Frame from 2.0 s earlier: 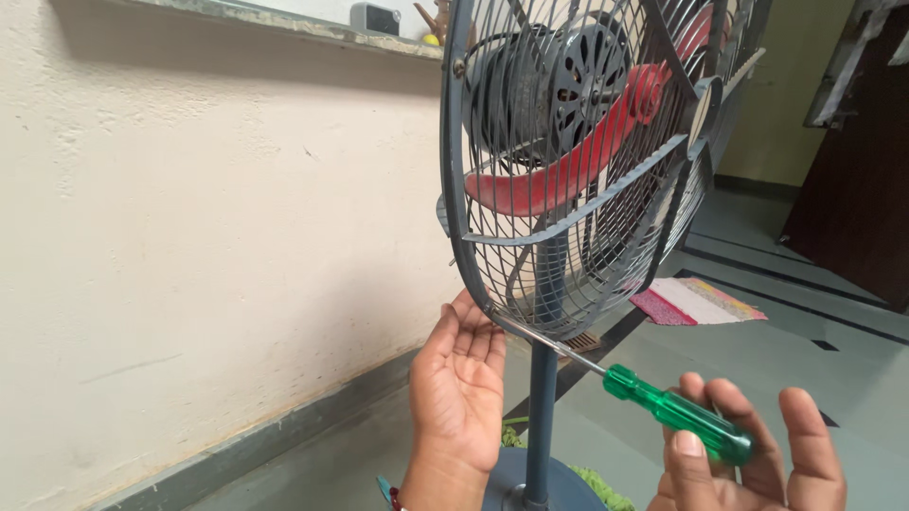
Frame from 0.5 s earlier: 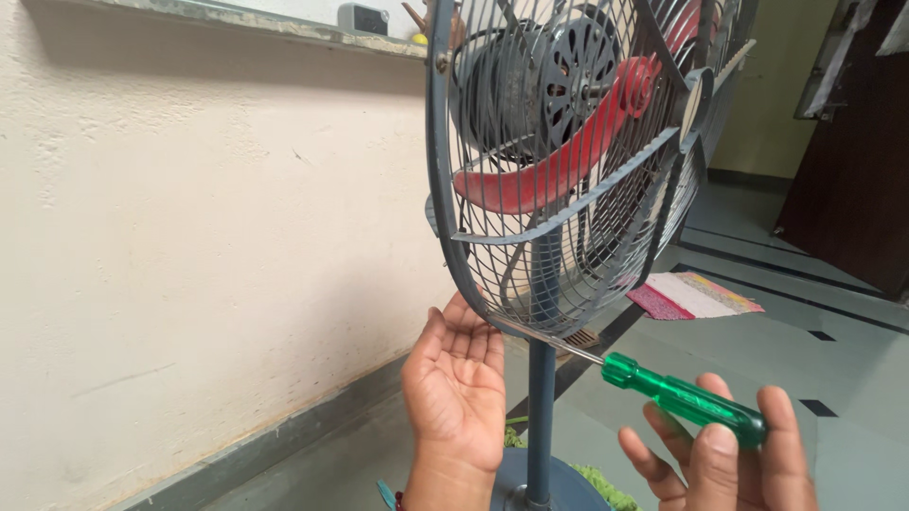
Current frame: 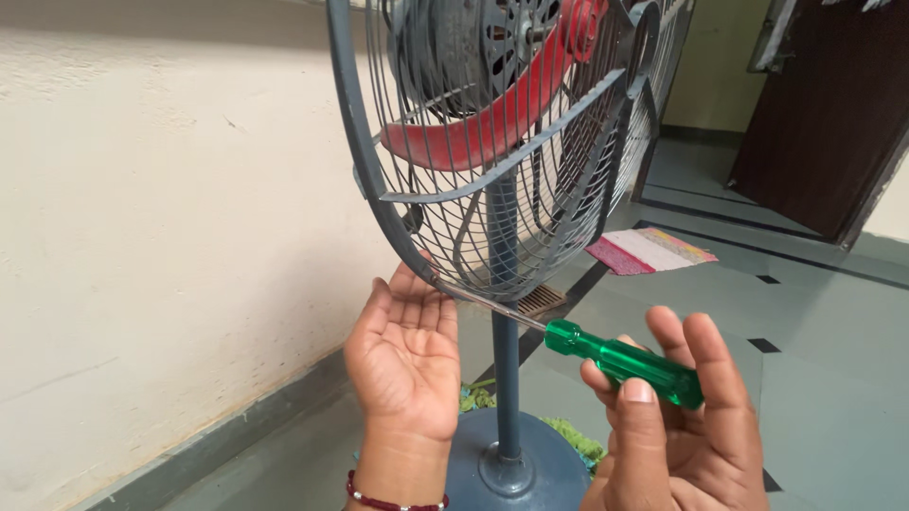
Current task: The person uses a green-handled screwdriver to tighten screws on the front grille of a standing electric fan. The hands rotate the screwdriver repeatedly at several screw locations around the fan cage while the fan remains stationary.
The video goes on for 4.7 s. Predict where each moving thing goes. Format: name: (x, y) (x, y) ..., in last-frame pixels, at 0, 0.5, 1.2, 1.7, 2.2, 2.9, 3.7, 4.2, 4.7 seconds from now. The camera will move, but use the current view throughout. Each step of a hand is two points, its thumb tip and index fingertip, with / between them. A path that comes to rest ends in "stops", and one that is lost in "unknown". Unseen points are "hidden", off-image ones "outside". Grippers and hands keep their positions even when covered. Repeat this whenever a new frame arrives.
green-handled screwdriver: (585, 346) (588, 352) (585, 345) (626, 365) (459, 426) (425, 393) (411, 389) (408, 389) (441, 321)
left hand: (375, 283)/(416, 260) (376, 281)/(418, 258) (371, 283)/(416, 258) (378, 282)/(414, 258) (366, 276)/(406, 260) (418, 264)/(428, 280) (410, 281)/(395, 256) (409, 267)/(394, 249) (404, 268)/(383, 234)
right hand: (642, 379)/(701, 333) (638, 368)/(708, 365) (633, 365)/(686, 351) (684, 381)/(779, 370) (450, 310)/(452, 309) (439, 277)/(445, 291) (424, 278)/(431, 291) stops

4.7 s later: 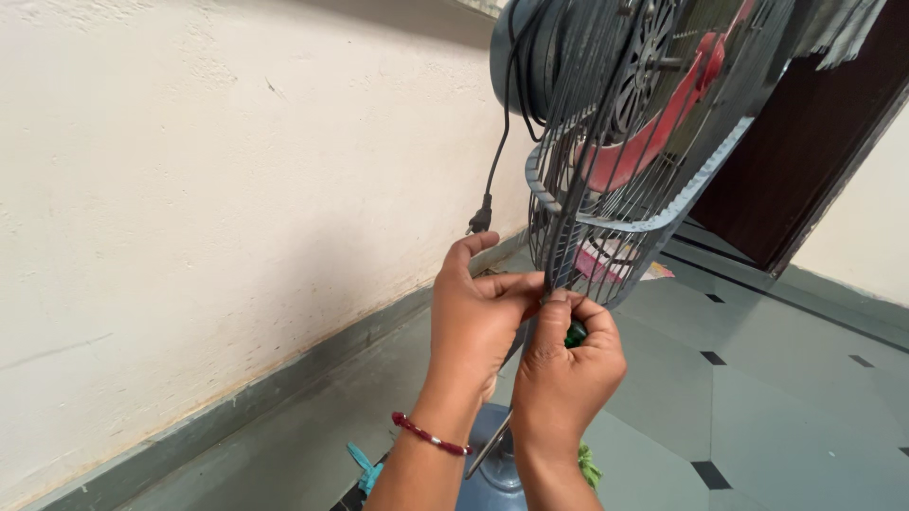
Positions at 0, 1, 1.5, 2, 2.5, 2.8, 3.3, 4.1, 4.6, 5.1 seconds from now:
green-handled screwdriver: (572, 335) (576, 337) (570, 339) (563, 338) (563, 342) (552, 345) (528, 410) (538, 342) (523, 335) (482, 407)
left hand: (539, 278)/(497, 237) (543, 274)/(487, 253) (540, 279)/(494, 251) (526, 280)/(485, 247) (518, 285)/(453, 238) (517, 291)/(456, 243) (497, 290)/(444, 228) (482, 292)/(426, 250) (452, 286)/(447, 277) (454, 262)/(457, 274)
right hand: (560, 292)/(551, 305) (564, 293)/(554, 301) (561, 295)/(550, 303) (554, 293)/(541, 302) (553, 293)/(541, 301) (544, 296)/(532, 304) (541, 302)/(531, 303) (534, 302)/(520, 314) (519, 298)/(506, 312) (520, 300)/(510, 307)

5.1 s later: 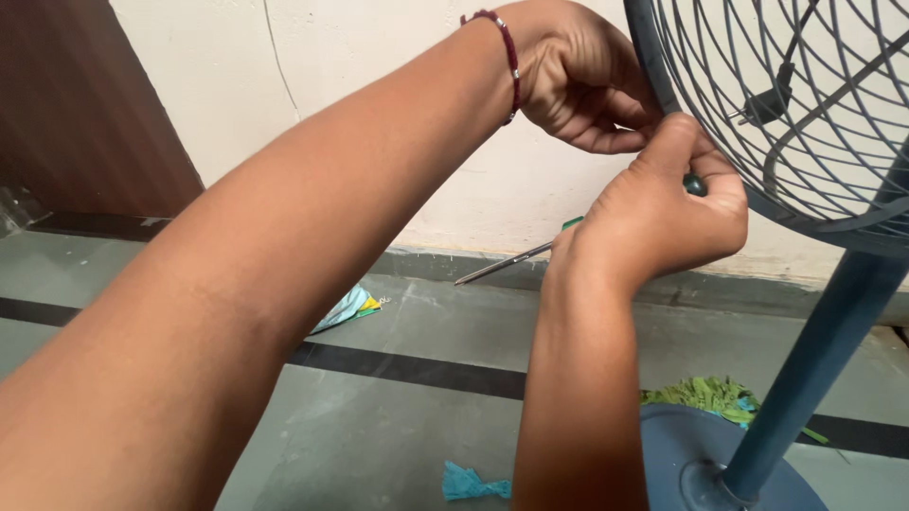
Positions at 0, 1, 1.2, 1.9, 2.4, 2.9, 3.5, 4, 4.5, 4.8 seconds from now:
green-handled screwdriver: (572, 224) (573, 228) (567, 232) (606, 208) (636, 205) (618, 234) (707, 220) (698, 214) (690, 205) (686, 203)
left hand: (668, 98)/(665, 116) (672, 99)/(688, 100) (673, 105)/(687, 112) (689, 109)/(712, 50) (715, 69)/(703, 7) (674, 91)/(672, 51) (620, 91)/(635, 50) (620, 93)/(636, 96) (624, 97)/(647, 105) (624, 92)/(652, 98)
right hand: (681, 121)/(670, 132) (683, 108)/(666, 128) (686, 104)/(668, 124) (707, 72)/(680, 110) (722, 53)/(707, 94) (699, 113)/(729, 122) (730, 159)/(755, 167) (720, 156)/(745, 168) (711, 148)/(736, 159) (707, 148)/(731, 155)

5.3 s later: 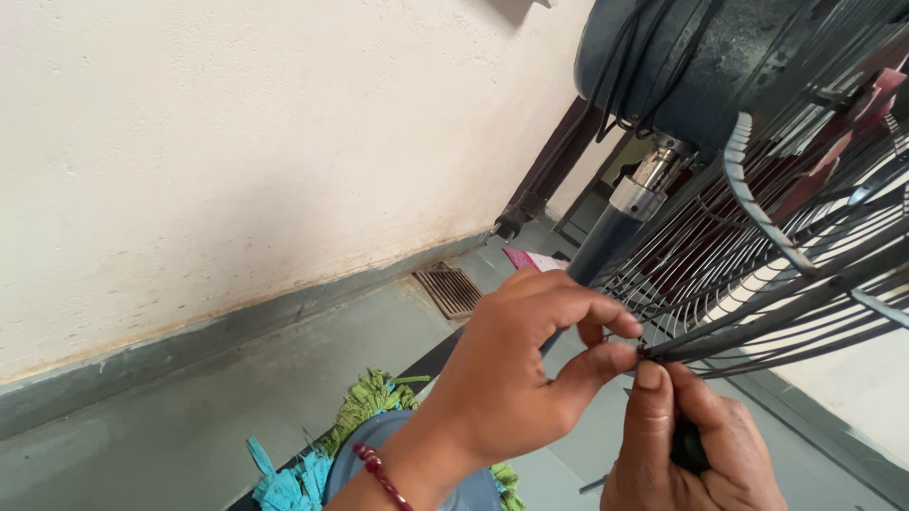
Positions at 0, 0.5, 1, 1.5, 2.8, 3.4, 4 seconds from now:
green-handled screwdriver: (687, 446) (686, 444) (686, 443) (682, 443) (675, 438) (671, 428) (667, 427)
left hand: (635, 354)/(625, 341) (632, 349)/(616, 340) (633, 350)/(639, 341) (621, 347)/(641, 329) (628, 348)/(621, 342) (607, 332)/(627, 306) (602, 327)/(617, 322)
right hand: (648, 366)/(659, 370) (649, 367)/(658, 370) (647, 366)/(655, 366) (644, 366)/(648, 367) (640, 356)/(655, 359) (639, 348)/(653, 348) (634, 345)/(649, 346)

